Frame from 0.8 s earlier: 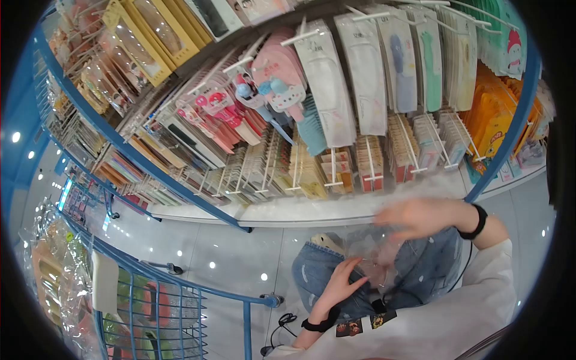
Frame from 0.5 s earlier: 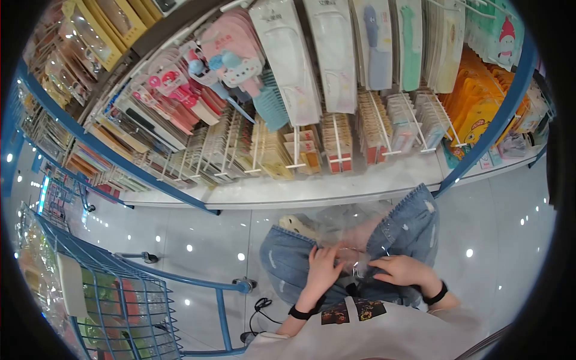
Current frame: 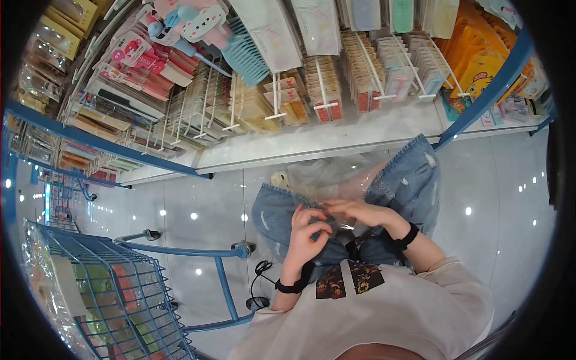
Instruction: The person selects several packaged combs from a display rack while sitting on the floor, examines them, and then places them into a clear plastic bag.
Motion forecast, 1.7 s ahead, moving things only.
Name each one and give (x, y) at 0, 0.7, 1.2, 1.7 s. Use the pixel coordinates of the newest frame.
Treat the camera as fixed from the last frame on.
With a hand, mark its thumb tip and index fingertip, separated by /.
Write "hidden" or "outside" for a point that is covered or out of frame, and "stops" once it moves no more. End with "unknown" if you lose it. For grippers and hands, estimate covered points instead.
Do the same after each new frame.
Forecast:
clear plastic bag: (340, 193) (343, 195) (318, 226) outside
left hand: (325, 232)/(327, 231) (294, 218)/(295, 194) (216, 255)/(214, 246) unknown
right hand: (344, 216)/(328, 212) (332, 236)/(315, 212) (425, 142)/(416, 142) (383, 183)/(376, 174)

